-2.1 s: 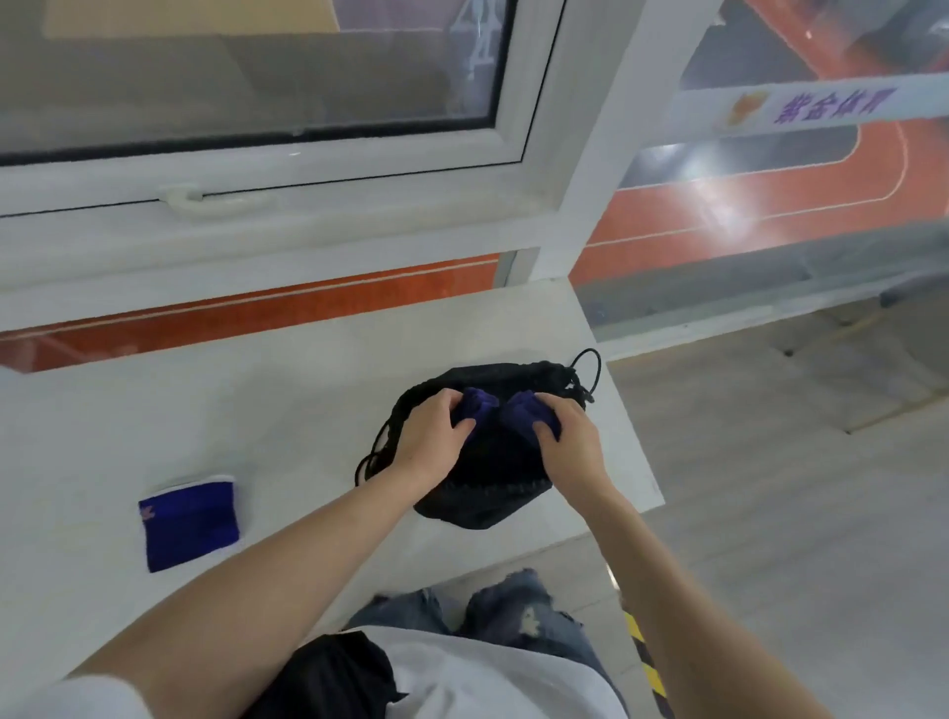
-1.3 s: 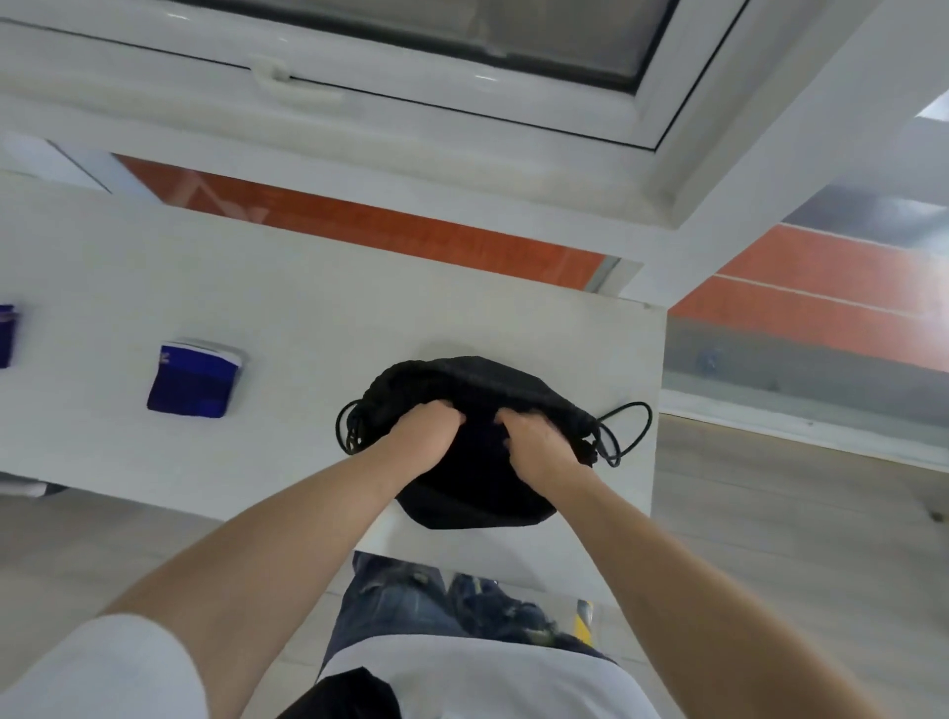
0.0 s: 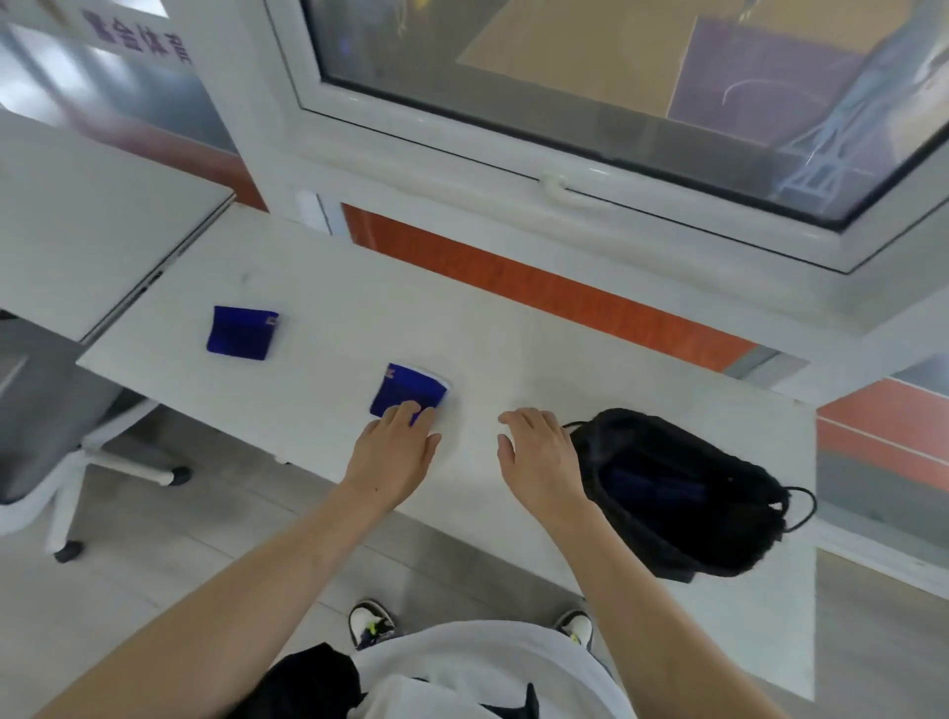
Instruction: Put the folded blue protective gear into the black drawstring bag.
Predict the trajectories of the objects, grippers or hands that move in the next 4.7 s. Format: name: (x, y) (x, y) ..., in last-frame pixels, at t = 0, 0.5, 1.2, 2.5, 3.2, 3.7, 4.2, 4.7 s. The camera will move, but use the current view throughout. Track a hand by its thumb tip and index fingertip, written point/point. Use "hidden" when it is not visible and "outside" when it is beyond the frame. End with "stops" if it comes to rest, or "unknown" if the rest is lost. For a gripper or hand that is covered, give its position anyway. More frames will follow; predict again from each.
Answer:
folded blue sleeve with white edge: (408, 391) (408, 391) (379, 391) (321, 384) (401, 410) (569, 555) (730, 507) (700, 483)
folded blue sleeve with white edge: (242, 332) (242, 332) (242, 332) (254, 349) (359, 367) (530, 463) (670, 448) (646, 429)
left hand: (432, 437)/(426, 417) (328, 402)/(331, 388) (301, 374)/(307, 362) (245, 340)/(243, 318) (351, 348)/(346, 349) (501, 446)/(514, 435) (653, 430)/(656, 420) (632, 413)/(635, 408)
right hand: (506, 437)/(504, 420) (407, 407)/(410, 393) (378, 395)/(396, 362) (321, 375)/(342, 358) (413, 402)/(425, 397) (594, 575)/(595, 563) (775, 535)/(778, 515) (756, 484)/(739, 466)

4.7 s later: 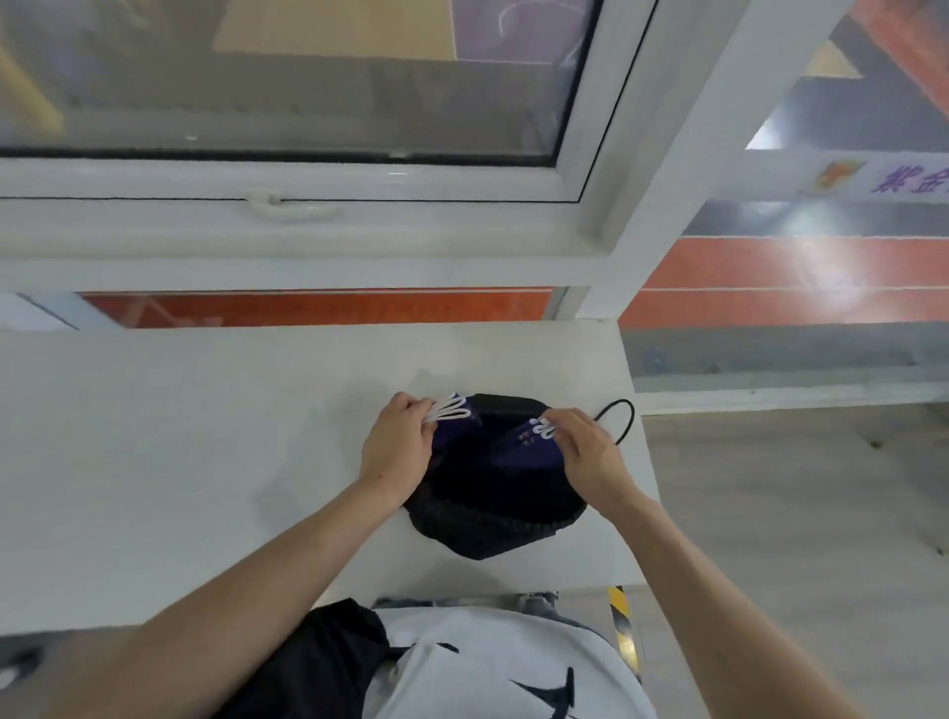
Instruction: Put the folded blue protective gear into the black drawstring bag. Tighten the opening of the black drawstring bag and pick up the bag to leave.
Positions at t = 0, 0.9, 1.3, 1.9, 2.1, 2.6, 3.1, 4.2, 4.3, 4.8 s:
black drawstring bag: (492, 482) (492, 482) (492, 482) (504, 475) (509, 471) (506, 472) (495, 470) (482, 413) (481, 413) (474, 417)
folded blue sleeve with white edge: (526, 446) (511, 452) (490, 434) (553, 439) (555, 441) (553, 441) (537, 443) hidden hidden hidden
folded blue sleeve with white edge: (452, 426) (478, 442) (481, 436) (494, 448) (474, 449) (463, 457) (470, 453) hidden hidden hidden
left hand: (431, 417)/(436, 408) (454, 439)/(457, 428) (474, 429)/(478, 412) (409, 440)/(415, 443) (424, 434)/(430, 436) (410, 433)/(418, 434) (413, 421)/(410, 438) (306, 344)/(325, 378) (325, 355)/(341, 392) (311, 362)/(324, 396)
right hand: (563, 432)/(546, 421) (541, 434)/(515, 421) (491, 434)/(476, 403) (523, 449)/(513, 441) (504, 450)/(494, 443) (500, 443)/(487, 426) (597, 432)/(600, 422) (653, 339)/(660, 378) (655, 344)/(665, 380) (643, 349)/(654, 378)

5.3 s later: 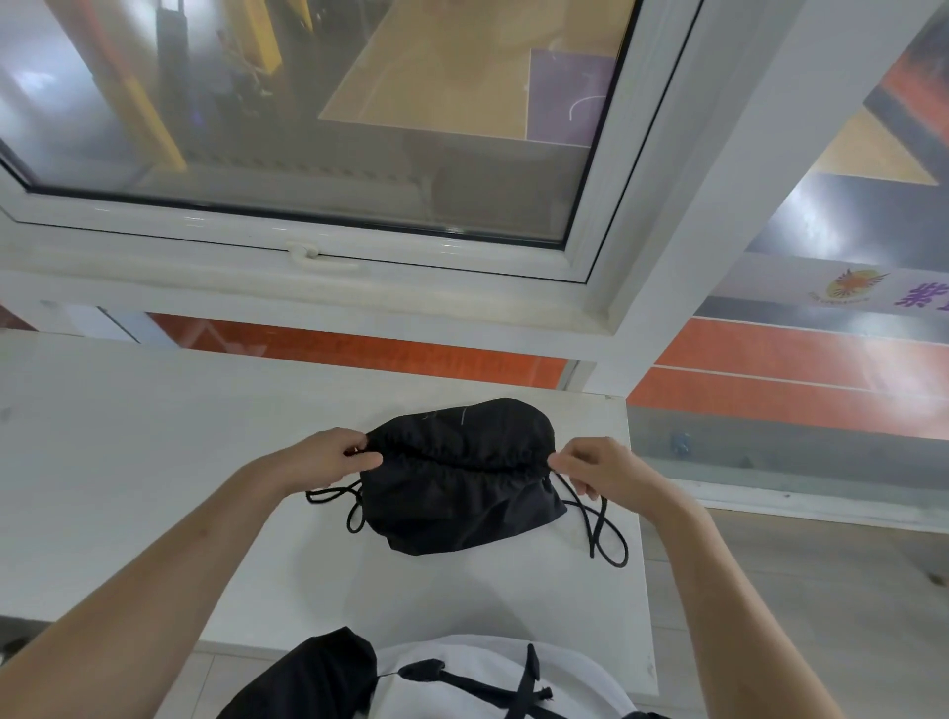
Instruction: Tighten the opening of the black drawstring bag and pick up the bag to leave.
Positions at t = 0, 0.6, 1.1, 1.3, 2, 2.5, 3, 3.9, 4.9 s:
black drawstring bag: (461, 474) (462, 467) (462, 471) (462, 474) (436, 476) (442, 500) (288, 678) hidden hidden
left hand: (380, 457)/(356, 468) (360, 395)/(357, 421) (273, 399)/(278, 423) (280, 419)/(293, 443) (332, 465)/(338, 482) (322, 482)/(309, 465) (99, 716)/(76, 685) unknown
right hand: (553, 458)/(569, 481) (566, 402)/(597, 430) (631, 411)/(644, 444) (612, 410)/(626, 443) (418, 416)/(435, 378) (420, 445)/(425, 407) (246, 580)/(222, 533) unknown

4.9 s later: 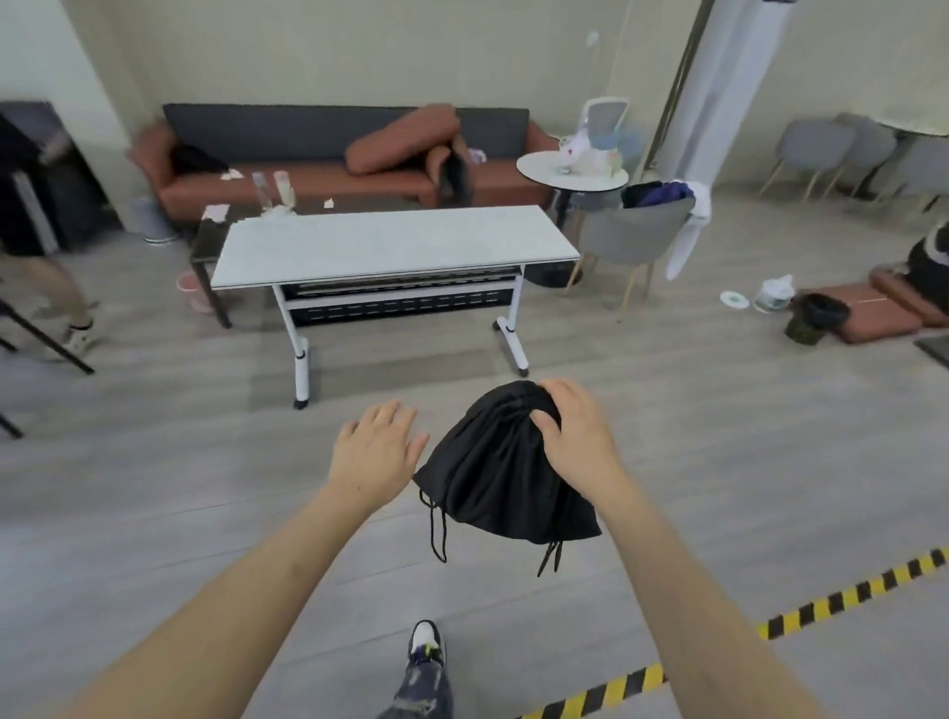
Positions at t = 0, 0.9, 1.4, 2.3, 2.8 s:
black drawstring bag: (504, 467) (497, 208) (485, 124) (435, 184) (436, 199)
left hand: (420, 434)/(409, 420) (448, 214)/(439, 210) (445, 152)/(434, 152) (409, 161)/(401, 161) (413, 168)/(405, 169)
right hand: (538, 413)/(538, 392) (518, 171)/(517, 159) (501, 88)/(501, 77) (440, 163)/(439, 160) (445, 182)/(445, 182)

